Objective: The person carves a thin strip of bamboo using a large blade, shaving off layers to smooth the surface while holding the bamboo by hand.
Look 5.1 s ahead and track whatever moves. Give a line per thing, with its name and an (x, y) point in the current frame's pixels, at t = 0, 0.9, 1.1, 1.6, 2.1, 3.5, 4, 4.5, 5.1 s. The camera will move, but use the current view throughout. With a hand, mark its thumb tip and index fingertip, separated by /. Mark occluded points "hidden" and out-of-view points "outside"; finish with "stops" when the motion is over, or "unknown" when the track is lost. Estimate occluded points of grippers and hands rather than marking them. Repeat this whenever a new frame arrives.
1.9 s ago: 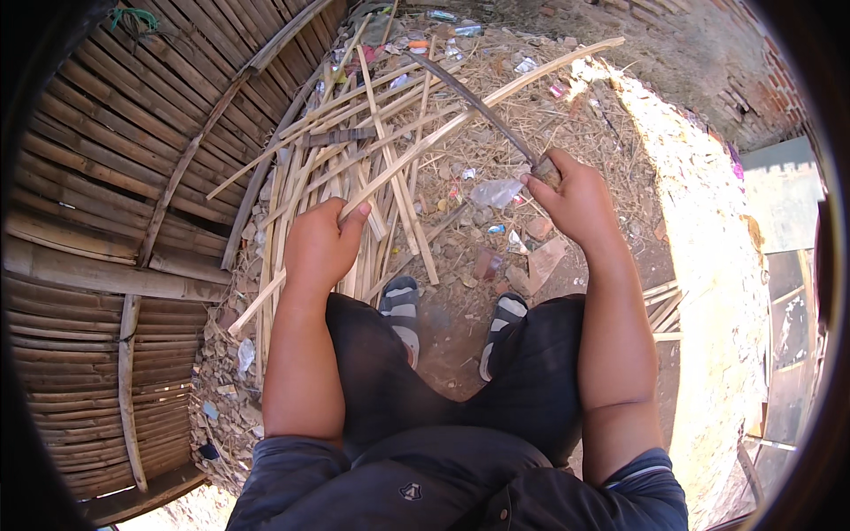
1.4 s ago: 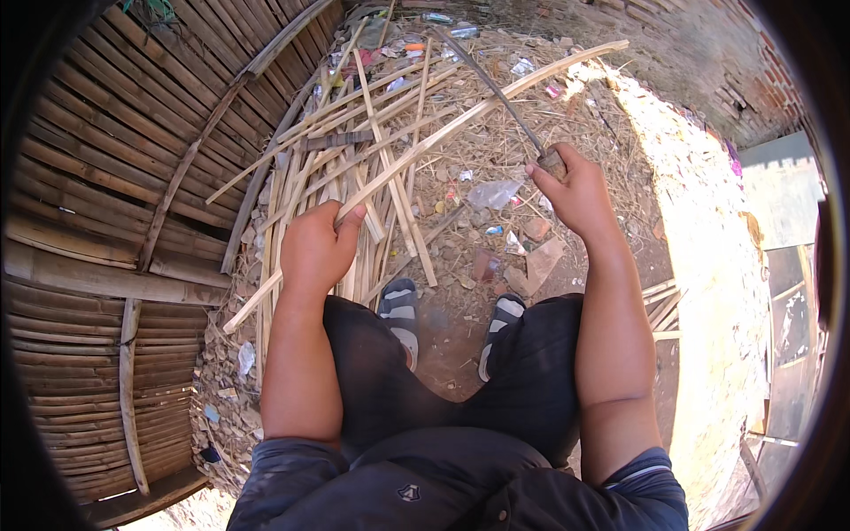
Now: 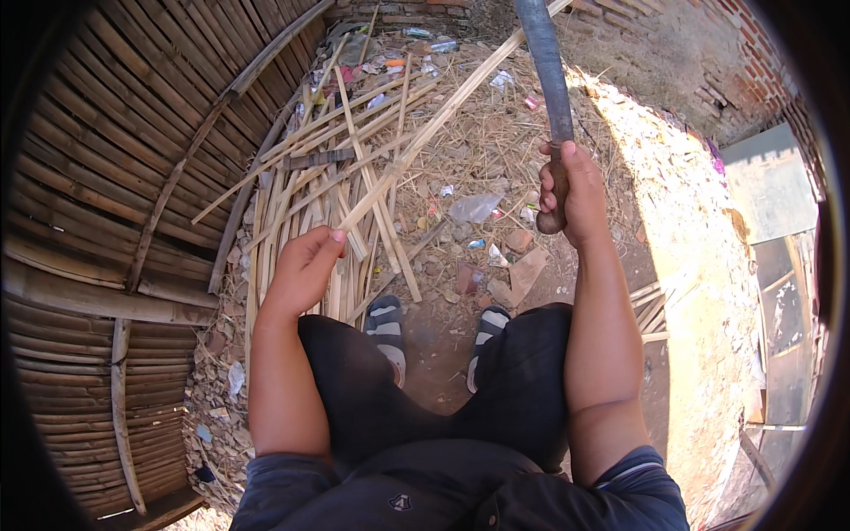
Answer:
long pale bamboo strip: (432, 127) (422, 136) (425, 144) (422, 154) (421, 160) (433, 166) (436, 147) (388, 189) (389, 265)
steel machete with wooden handle: (554, 89) (469, 133) (403, 197) (404, 180) (402, 173) (514, 96) (411, 170) (382, 215) (447, 161)
left hand: (341, 236)/(338, 257) (364, 257)/(344, 258) (367, 257)/(346, 259) (365, 251)/(343, 251) (358, 237)/(336, 246) (355, 237)/(327, 258) (353, 234)/(322, 258) (282, 381)/(272, 400) (301, 421)/(294, 438)
right hand: (562, 141)/(539, 154) (500, 176)/(495, 201) (470, 210)/(477, 229) (471, 212)/(479, 215) (472, 220)/(485, 187) (521, 182)/(530, 169) (494, 218)/(498, 201) (468, 240)/(481, 219) (497, 224)/(510, 208)

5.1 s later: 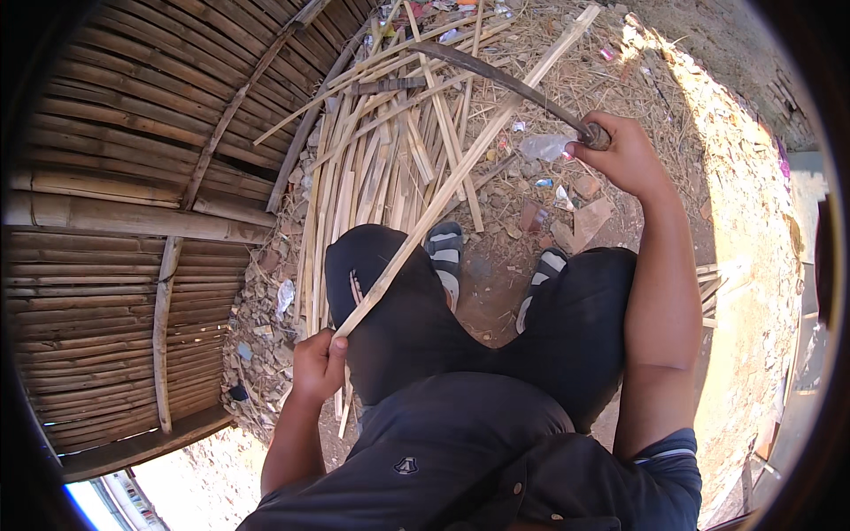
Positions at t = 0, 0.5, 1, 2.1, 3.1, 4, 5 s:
long pale bamboo strip: (450, 186) (450, 207) (462, 191) (459, 175) (445, 178) (424, 193) (429, 177)
steel machete with wooden handle: (515, 85) (498, 101) (503, 91) (495, 100) (489, 115) (460, 152) (454, 154)
left hand: (342, 338)/(332, 356) (347, 347)/(334, 364) (344, 343)/(330, 361) (346, 343)/(332, 357) (340, 336)/(324, 343) (339, 333)/(327, 337) (338, 330)/(327, 333)
right hand: (563, 153)/(577, 140) (560, 161)/(567, 140) (566, 152)/(576, 138) (575, 154)/(588, 140) (566, 159)/(576, 142) (539, 192)/(546, 168) (540, 186)/(545, 157)

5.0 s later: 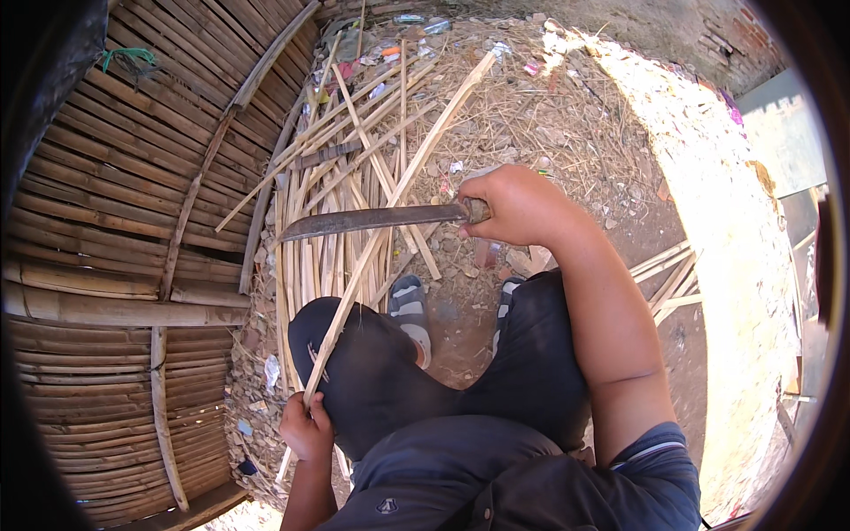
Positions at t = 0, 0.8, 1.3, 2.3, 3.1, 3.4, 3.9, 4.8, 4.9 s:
long pale bamboo strip: (376, 238) (380, 238) (383, 237) (382, 246) (380, 221) (378, 231) (374, 221) stops
steel machete with wooden handle: (385, 216) (482, 97) (486, 97) (512, 82) (453, 107) (465, 104) (442, 116) (406, 154) (381, 211)
right hand: (472, 228)/(474, 198) (506, 168)/(521, 152) (510, 166)/(525, 154) (528, 149)/(548, 141) (505, 170)/(517, 151) (511, 168)/(524, 152) (500, 177)/(510, 156) (480, 198)/(488, 172) (466, 225)/(467, 197)

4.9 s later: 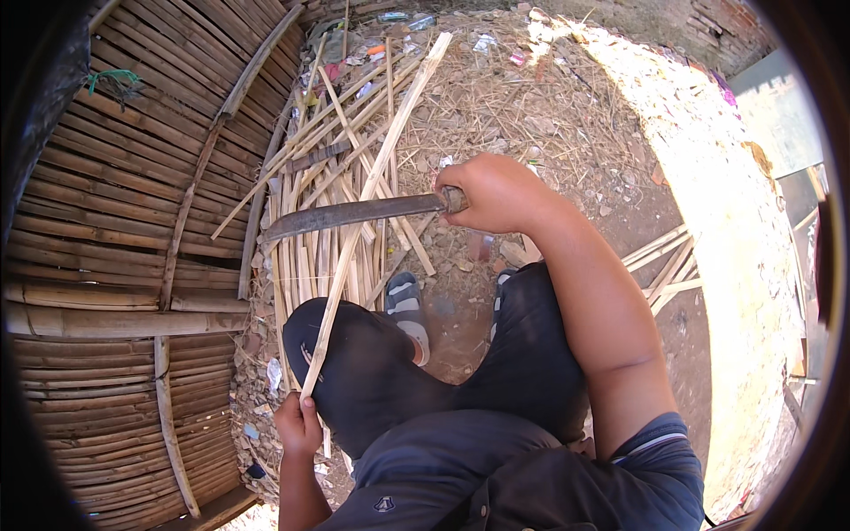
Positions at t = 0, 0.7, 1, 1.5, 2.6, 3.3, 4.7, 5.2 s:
long pale bamboo strip: (357, 220) (366, 232) (367, 230) (358, 230) (360, 233) (370, 238) (358, 217) (351, 211)
steel machete with wooden handle: (365, 210) (358, 249) (399, 140) (365, 208) (359, 252) (375, 199) (421, 100) (413, 102)
right hand: (450, 219)/(451, 190) (435, 244)/(438, 214) (452, 198)/(464, 173) (442, 234)/(445, 199) (443, 252)/(443, 220) (454, 222)/(470, 191) (472, 168)/(493, 150) (464, 171)/(482, 155)

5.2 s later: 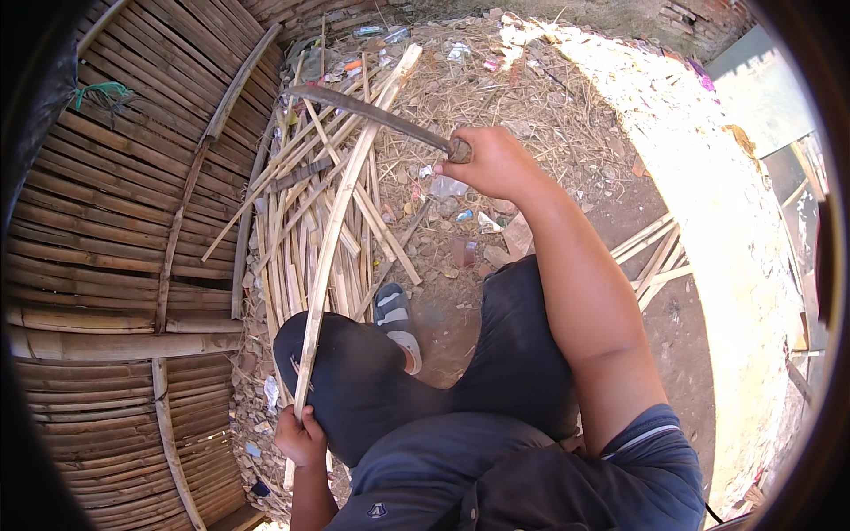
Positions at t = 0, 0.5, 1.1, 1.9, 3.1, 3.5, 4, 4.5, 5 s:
long pale bamboo strip: (333, 227) (333, 232) (325, 226) (332, 248) (370, 283) (363, 276) (347, 267) (336, 253) (339, 196)
steel machete with wooden handle: (382, 117) (336, 267) (335, 275) (406, 95) (397, 148) (381, 159) (354, 193) (351, 196) (330, 225)
left hand: (308, 405)/(299, 408) (308, 405)/(301, 411) (310, 407)/(303, 413) (300, 432)/(303, 442) (307, 435)/(301, 434) (308, 433)/(306, 435) (308, 432)/(308, 442) (308, 431)/(309, 441) (321, 409)/(316, 410)
right hand: (435, 180)/(453, 163) (413, 257)/(415, 225) (413, 257)/(416, 228) (444, 162)/(459, 144) (476, 183)/(482, 159) (464, 193)/(468, 165) (447, 208)/(455, 179) (443, 209)/(449, 182) (425, 228)/(435, 202)

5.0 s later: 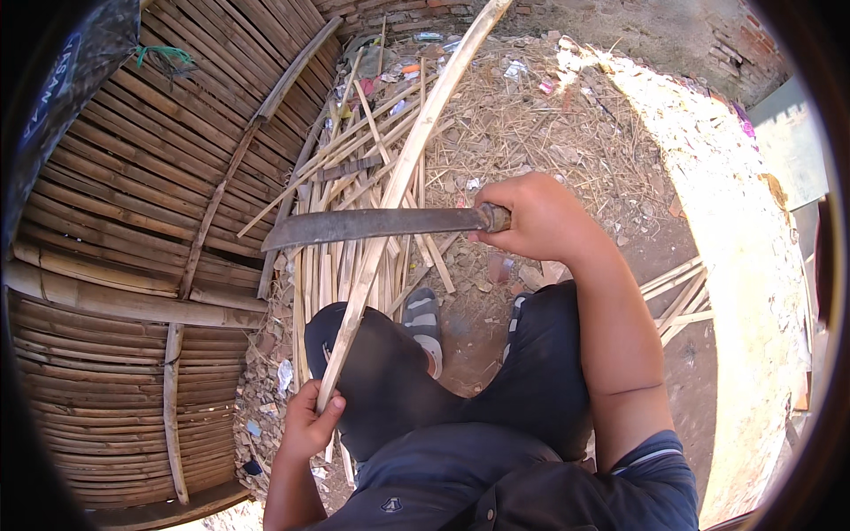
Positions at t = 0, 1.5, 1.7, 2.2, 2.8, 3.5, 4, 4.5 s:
long pale bamboo strip: (393, 195) (396, 239) (407, 233) (406, 223) (401, 220) (405, 201) (386, 198) (395, 216)
steel machete with wooden handle: (388, 222) (414, 207) (399, 252) (401, 227) (397, 241) (393, 258) (398, 220) (465, 116)
left hand: (342, 399)/(335, 400) (340, 386)/(339, 377) (342, 384)/(341, 376) (334, 387)/(334, 383) (323, 394)/(324, 393) (332, 406)/(338, 408) (327, 414)/(337, 418) (316, 426)/(326, 431)
right hand: (480, 239)/(492, 216) (496, 228)/(508, 211) (481, 253)/(491, 233) (488, 239)/(495, 216) (485, 245)/(493, 221) (483, 246)/(490, 225) (488, 230)/(499, 208) (518, 179)/(531, 160)

